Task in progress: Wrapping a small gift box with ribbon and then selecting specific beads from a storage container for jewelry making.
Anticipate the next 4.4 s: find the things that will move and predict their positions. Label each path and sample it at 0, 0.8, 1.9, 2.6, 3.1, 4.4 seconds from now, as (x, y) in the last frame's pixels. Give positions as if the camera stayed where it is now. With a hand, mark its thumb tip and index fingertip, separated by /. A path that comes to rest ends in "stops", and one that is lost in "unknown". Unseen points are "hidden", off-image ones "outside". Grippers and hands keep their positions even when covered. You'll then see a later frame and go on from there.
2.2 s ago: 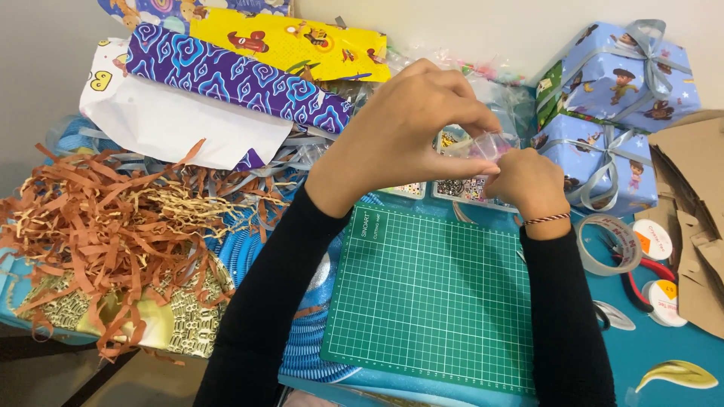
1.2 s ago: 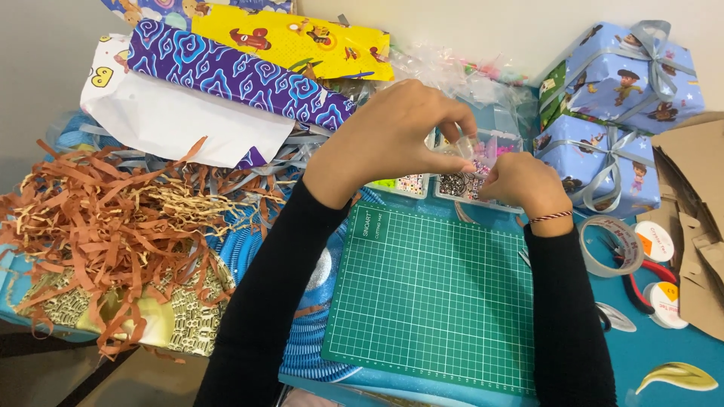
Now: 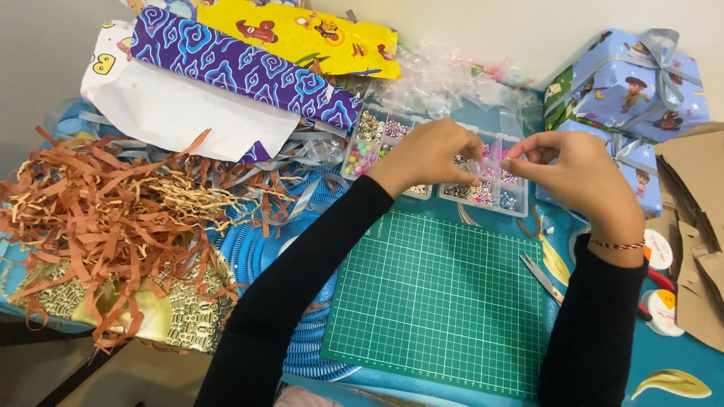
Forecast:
small clear plastic container: (478, 168) (481, 170) (485, 140) (497, 157) (493, 154) (474, 160)
left hand: (479, 187)/(477, 164) (484, 191)/(484, 164) (496, 155)/(478, 136) (507, 184)/(493, 151) (500, 181)/(493, 149) (476, 183)/(471, 154)
right hand: (505, 163)/(511, 174) (491, 162)/(500, 171) (485, 192)/(482, 195) (477, 195)/(493, 189) (478, 191)/(499, 187) (498, 180)/(494, 183)

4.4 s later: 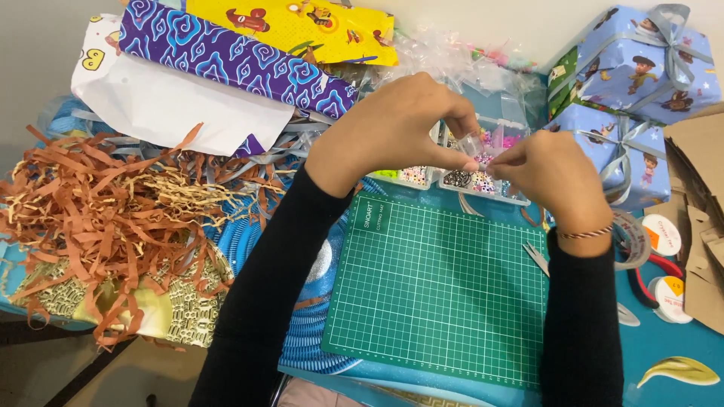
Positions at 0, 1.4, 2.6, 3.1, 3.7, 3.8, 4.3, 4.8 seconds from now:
small clear plastic container: (471, 148) (465, 149) (461, 161) (461, 160) (454, 145) (453, 144) (448, 137) (445, 149)
left hand: (473, 172)/(467, 142) (466, 173)/(463, 143) (464, 185)/(456, 162) (464, 184)/(456, 157) (458, 166)/(449, 141) (457, 164)/(448, 140) (454, 159)/(441, 134) (441, 172)/(445, 143)
right hand: (498, 168)/(494, 171) (478, 169)/(495, 173) (472, 152)/(470, 159) (476, 145)/(476, 155) (487, 182)/(482, 183) (486, 182)/(481, 185) (485, 173)/(485, 178) (489, 165)/(497, 175)

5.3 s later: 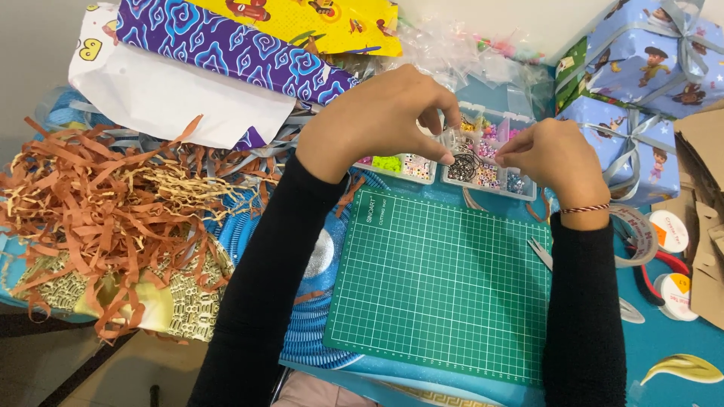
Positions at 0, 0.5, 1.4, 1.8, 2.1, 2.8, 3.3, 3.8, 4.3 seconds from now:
small white patterned bead: hidden hidden (504, 127) (470, 136) (467, 134) hidden hidden hidden hidden
right hand: (499, 160)/(501, 164) (493, 177)/(486, 179) (506, 133)/(507, 131) (470, 143)/(478, 141) (469, 139)/(471, 135) (492, 170)/(481, 170) (483, 173)/(484, 179) (485, 182)/(482, 178) (486, 175)/(484, 181)

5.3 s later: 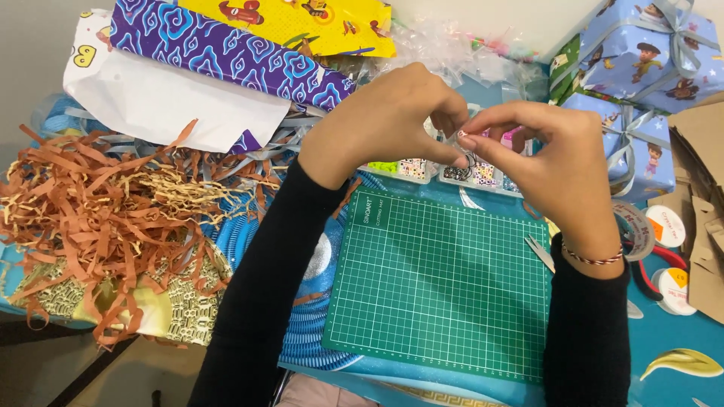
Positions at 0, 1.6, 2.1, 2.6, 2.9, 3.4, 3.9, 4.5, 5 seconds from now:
small clear plastic container: hidden hidden hidden hidden hidden (491, 171) (457, 233) (454, 228) (448, 222)
left hand: (464, 165)/(452, 144) (458, 159)/(451, 132) (458, 159)/(449, 133) (458, 160)/(449, 133) (458, 162)/(449, 136) (495, 196)/(498, 156) (459, 249)/(466, 221) (458, 244)/(462, 216) (454, 234)/(456, 210)
right hand: (461, 137)/(468, 139) outside/(644, 405) (573, 322)/(574, 313) unknown

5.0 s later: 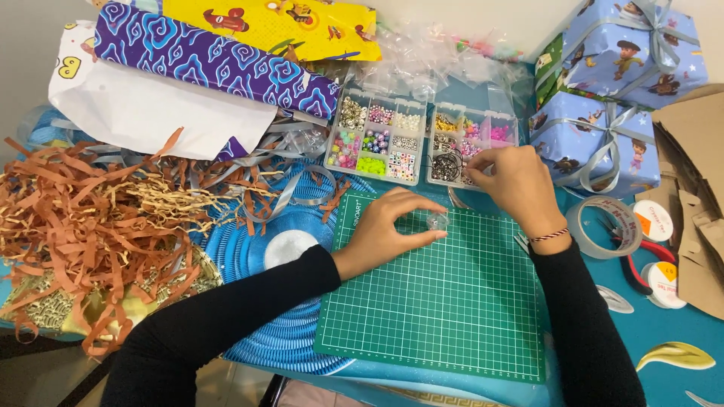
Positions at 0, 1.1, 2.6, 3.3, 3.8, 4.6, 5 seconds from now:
small white patterned bead: hidden hidden hidden hidden (473, 226) (440, 209) hidden
right hand: (473, 174)/(473, 172) (445, 209)/(433, 203) (445, 207)/(441, 206) (461, 189)/(459, 190) (472, 200)/(474, 204) (449, 214)/(440, 210) (490, 170)/(489, 173)

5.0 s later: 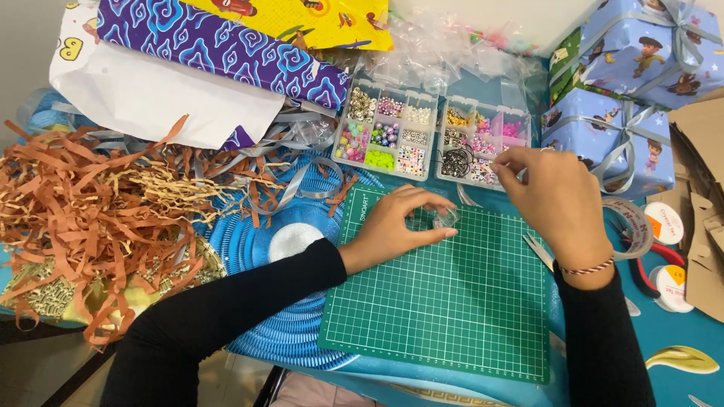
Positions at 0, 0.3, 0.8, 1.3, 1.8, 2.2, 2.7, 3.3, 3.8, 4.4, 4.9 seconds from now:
right hand: (501, 168)/(500, 171) (496, 171)/(493, 167) (480, 176)/(478, 167) (480, 175)/(478, 167) (482, 178)/(481, 171) (479, 176)/(475, 169) (481, 175)/(475, 166) (481, 185)/(479, 182) (453, 208)/(446, 210) (479, 170)/(477, 179) (481, 176)/(479, 166)

